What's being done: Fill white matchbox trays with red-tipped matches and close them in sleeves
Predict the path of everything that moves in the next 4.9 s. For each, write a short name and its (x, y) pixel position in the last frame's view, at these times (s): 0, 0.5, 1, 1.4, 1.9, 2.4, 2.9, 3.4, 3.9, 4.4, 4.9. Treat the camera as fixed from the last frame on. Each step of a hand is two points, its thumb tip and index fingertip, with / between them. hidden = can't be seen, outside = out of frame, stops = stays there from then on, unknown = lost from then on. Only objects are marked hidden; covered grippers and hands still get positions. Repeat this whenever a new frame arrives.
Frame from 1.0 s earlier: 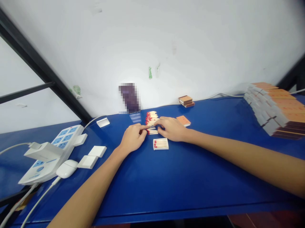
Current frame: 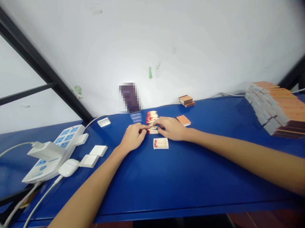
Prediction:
small bunch of red-tipped matches: (153, 131) (153, 132) (153, 131) (153, 131) (153, 131) (152, 130) (153, 130) (155, 131) (160, 139) (160, 142) hidden
left hand: (144, 129)/(151, 127) (144, 129)/(151, 127) (145, 130)/(151, 129) (146, 130)/(151, 129) (152, 132)/(151, 132) (152, 131)/(152, 132) (152, 131)/(150, 134) (153, 133)/(153, 132) (159, 140)/(155, 144) (151, 140)/(155, 140) (153, 137)/(156, 140)
right hand: (160, 128)/(153, 127) (159, 128)/(151, 126) (159, 128)/(152, 128) (158, 128)/(152, 127) (154, 132)/(153, 131) (155, 132)/(154, 132) (156, 131)/(157, 132) (157, 134)/(160, 134) (164, 143)/(170, 144) (166, 140)/(168, 141) (167, 140)/(169, 142)

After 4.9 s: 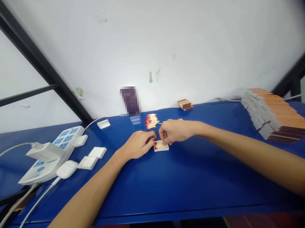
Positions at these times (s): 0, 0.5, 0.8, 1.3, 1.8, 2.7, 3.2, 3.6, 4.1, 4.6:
left hand: (153, 139)/(155, 143) (145, 131)/(148, 129) (146, 131)/(149, 127) (148, 132)/(149, 130) (149, 133)/(150, 133) (149, 134)/(150, 135) (145, 137)/(149, 133) (149, 134)/(149, 135) (149, 133)/(150, 128) (149, 133)/(149, 130)
right hand: (166, 143)/(167, 144) (158, 128)/(153, 126) (159, 129)/(153, 129) (158, 130)/(153, 128) (158, 130)/(153, 127) (158, 129)/(151, 128) (158, 130)/(153, 131) stops

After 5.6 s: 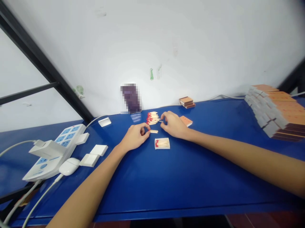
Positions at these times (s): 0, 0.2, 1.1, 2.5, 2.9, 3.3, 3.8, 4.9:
left hand: (150, 132)/(150, 132) (149, 133)/(151, 130) (143, 129)/(148, 125) (144, 129)/(148, 128) stops
right hand: (163, 123)/(162, 120) (163, 122)/(163, 123) (160, 127)/(158, 128) (159, 126)/(154, 126) (159, 127)/(154, 125) (159, 126)/(154, 125) (159, 126)/(154, 126) (160, 127)/(156, 128)

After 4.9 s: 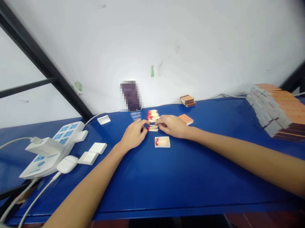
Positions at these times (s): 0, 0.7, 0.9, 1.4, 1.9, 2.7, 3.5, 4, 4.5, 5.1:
left hand: (145, 128)/(150, 126) (145, 128)/(150, 126) (145, 128)/(150, 127) (146, 127)/(150, 127) (146, 128)/(150, 127) (146, 127)/(150, 127) (146, 127)/(150, 127) (146, 128)/(150, 127) (146, 127)/(150, 127) (152, 131)/(150, 130)
right hand: (160, 125)/(156, 127) (159, 127)/(152, 128) (159, 127)/(152, 128) (160, 127)/(153, 129) (160, 129)/(152, 132) (159, 128)/(151, 131) (159, 128)/(152, 129) (159, 128)/(152, 129) (159, 128)/(152, 128) (155, 132)/(155, 130)

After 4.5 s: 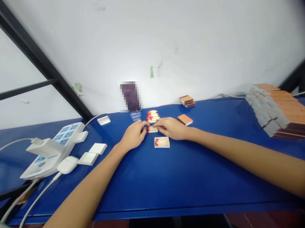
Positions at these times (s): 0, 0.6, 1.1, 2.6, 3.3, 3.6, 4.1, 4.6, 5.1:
small bunch of red-tipped matches: (152, 130) (153, 130) (154, 130) (160, 135) (160, 139) (160, 139) hidden hidden hidden
left hand: (146, 128)/(150, 127) (151, 131)/(150, 130) (152, 131)/(151, 133) (159, 138)/(154, 142) (161, 146)/(160, 140) (163, 142)/(159, 141) (154, 131)/(156, 132) (154, 133)/(152, 135) (157, 139)/(154, 143)
right hand: (158, 128)/(152, 128) (154, 132)/(154, 130) (156, 131)/(159, 133) (165, 138)/(169, 139) (168, 142)/(171, 146) (168, 142)/(170, 146) (167, 140)/(168, 141) (167, 139)/(166, 141) (168, 137)/(170, 136)

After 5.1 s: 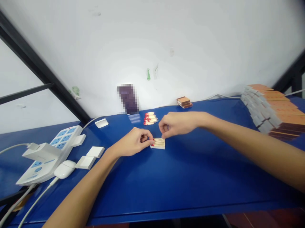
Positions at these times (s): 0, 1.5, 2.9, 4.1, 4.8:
left hand: (155, 141)/(151, 145) (144, 132)/(145, 133) (144, 130)/(144, 124) stops
right hand: (165, 139)/(168, 137) (162, 152)/(162, 142) (160, 124)/(156, 117) (161, 124)/(157, 120) (160, 125)/(156, 121)

